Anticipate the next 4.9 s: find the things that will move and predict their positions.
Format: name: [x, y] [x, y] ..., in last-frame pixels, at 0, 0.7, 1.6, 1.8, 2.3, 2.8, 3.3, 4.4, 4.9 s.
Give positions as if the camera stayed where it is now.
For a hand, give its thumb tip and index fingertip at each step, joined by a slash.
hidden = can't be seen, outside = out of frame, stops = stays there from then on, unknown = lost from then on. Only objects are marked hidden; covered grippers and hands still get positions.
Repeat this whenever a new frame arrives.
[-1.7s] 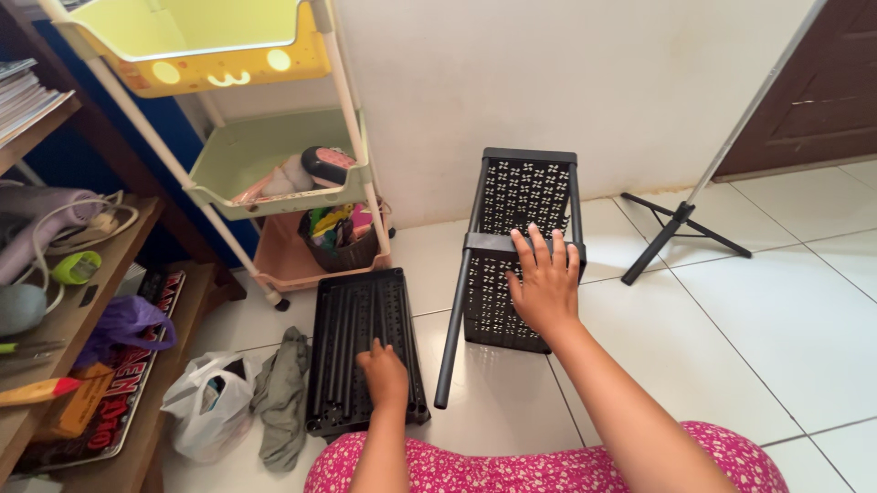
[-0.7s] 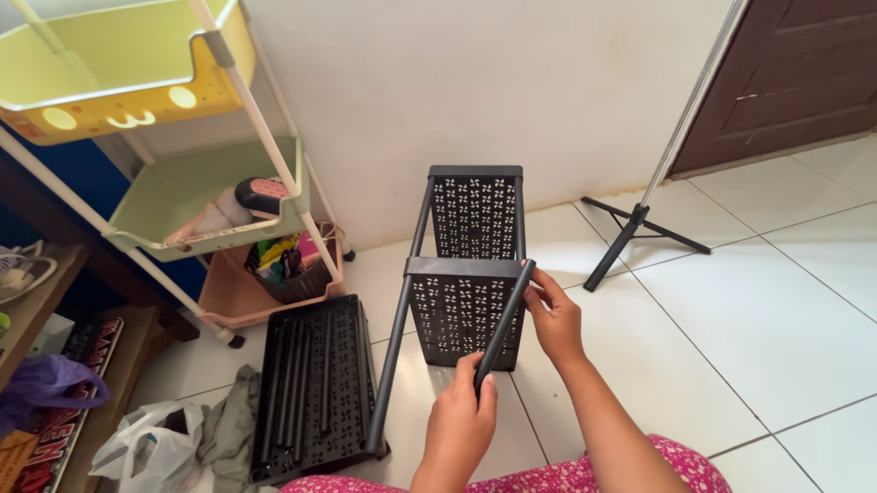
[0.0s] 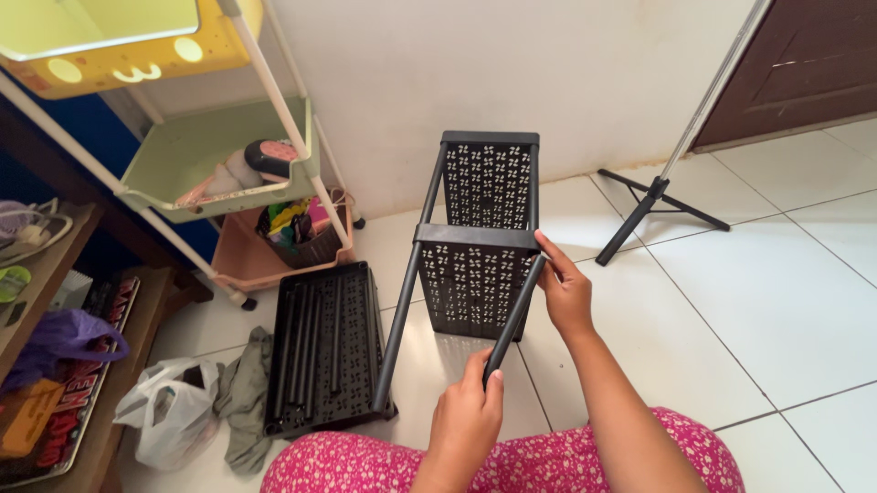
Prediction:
black rod: [513, 323] [507, 323] [509, 320] [509, 320] [511, 321] [520, 331] [520, 340] [532, 348] [539, 350]
left hand: [496, 371]/[489, 352] [496, 373]/[489, 353] [496, 369]/[490, 351] [496, 368]/[490, 352] [506, 367]/[508, 355] [523, 367]/[523, 355] [523, 356]/[530, 347] [538, 362]/[519, 335] [545, 349]/[553, 339]
right hand: [539, 260]/[540, 233] [537, 260]/[538, 235] [535, 261]/[534, 235] [533, 264]/[530, 237] [534, 264]/[526, 241] [533, 265]/[524, 241] [534, 265]/[524, 242] [507, 231]/[505, 229] [503, 231]/[501, 233]

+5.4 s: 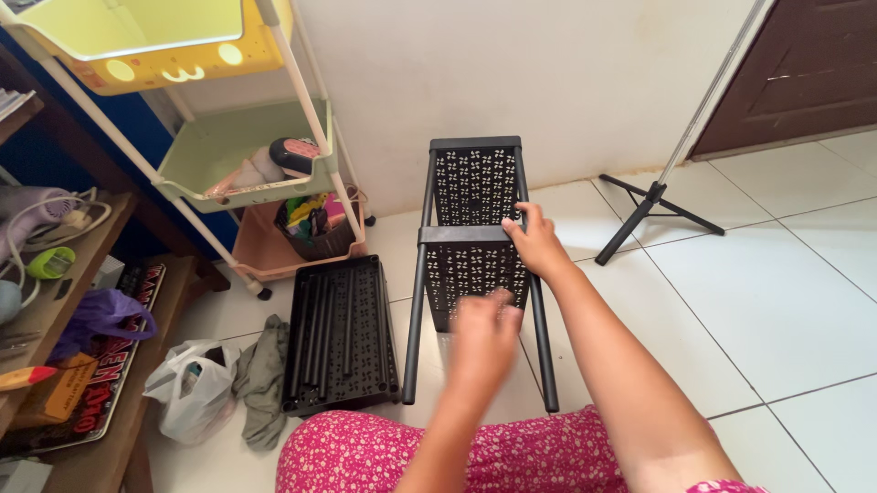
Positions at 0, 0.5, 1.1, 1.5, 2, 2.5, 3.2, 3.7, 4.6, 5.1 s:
black rod: [541, 336] [548, 334] [556, 360] [565, 358] [561, 348] [566, 350] [575, 337] [577, 346] [553, 354] [540, 358]
left hand: [515, 314]/[504, 296] [416, 298]/[437, 295] [495, 275]/[502, 285] [494, 263]/[471, 222] [507, 258]/[501, 223] [506, 249]/[506, 243] [530, 242]/[533, 221] [436, 264]/[428, 246] [405, 269]/[371, 268] [407, 261]/[395, 257]
right hand: [506, 223]/[522, 204] [519, 268]/[541, 219] [539, 292]/[556, 270] [542, 300]/[553, 270] [545, 299]/[557, 279] [555, 294]/[543, 294] [565, 284]/[550, 285] [564, 290]/[560, 311] [558, 278]/[551, 310] [539, 280]/[556, 284]

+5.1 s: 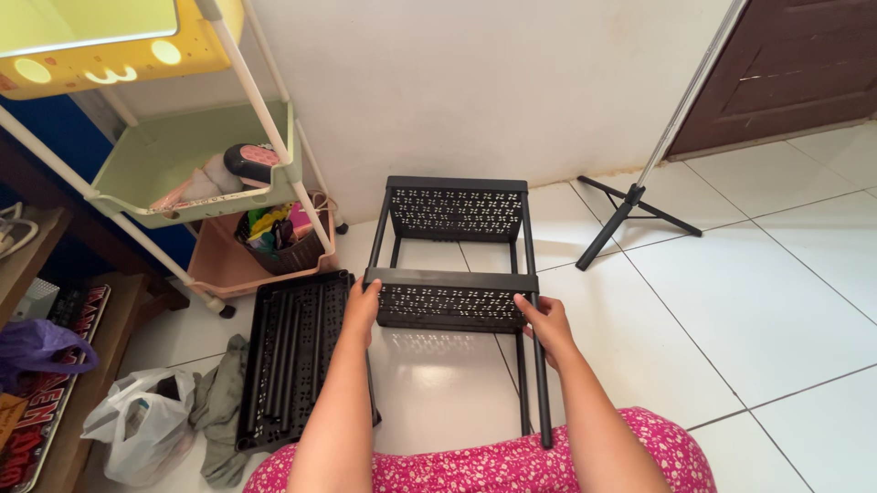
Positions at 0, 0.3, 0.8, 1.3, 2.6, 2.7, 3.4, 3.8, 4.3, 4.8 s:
black perforated plastic rack: [452, 260] [455, 246] [431, 239] [444, 237] [448, 248] [446, 251] stops
black rod: [522, 383] [495, 391] [439, 406] hidden [410, 416] stops
black rod: hidden hidden hidden hidden hidden hidden hidden hidden [304, 321] [359, 318]
left hand: [378, 280]/[365, 275] [389, 252]/[368, 235] [447, 243]/[451, 196] [475, 259]/[469, 219] [455, 267]/[452, 233] [435, 269]/[432, 237] [332, 373]/[324, 360] [321, 383]/[301, 350] [316, 350]/[303, 339] [365, 343]/[362, 332]
right hand: [519, 298]/[537, 300] [531, 294]/[539, 304] [506, 336]/[509, 331] [510, 335]/[529, 315] [459, 260]/[467, 235] [457, 262]/[466, 235] [459, 264]/[472, 234] [463, 268]/[475, 237] [461, 269]/[473, 239] [432, 267]/[451, 238]

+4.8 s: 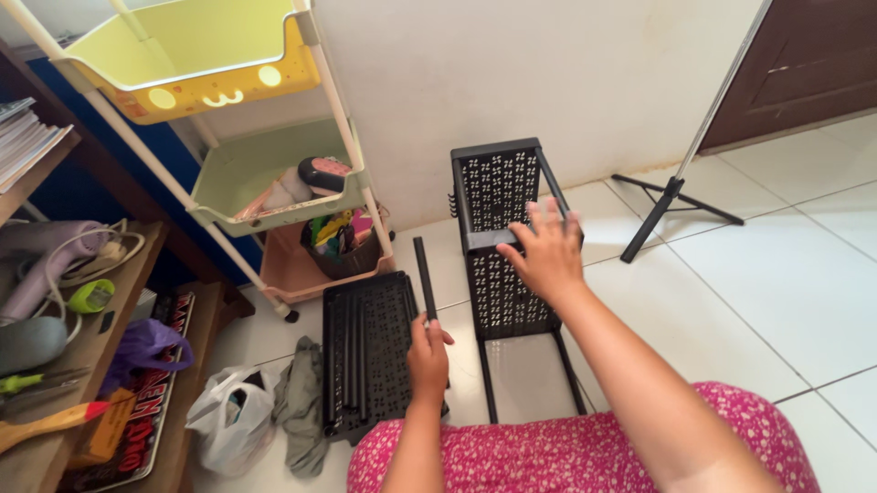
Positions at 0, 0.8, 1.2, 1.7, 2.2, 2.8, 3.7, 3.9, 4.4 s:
black rod: [429, 301] [486, 303] [485, 314] [484, 318] [485, 322] [485, 324] [475, 333] stops
left hand: [437, 323]/[431, 315] [485, 289]/[481, 273] [480, 288]/[476, 266] [477, 292]/[479, 271] [477, 295]/[479, 276] [478, 298]/[482, 278] [466, 304]/[470, 286] stops
right hand: [499, 248]/[514, 223] [476, 252]/[489, 234] [481, 250]/[486, 230] [483, 250]/[486, 223] [483, 250]/[480, 224] [486, 252]/[479, 225] [476, 251]/[479, 225] stops

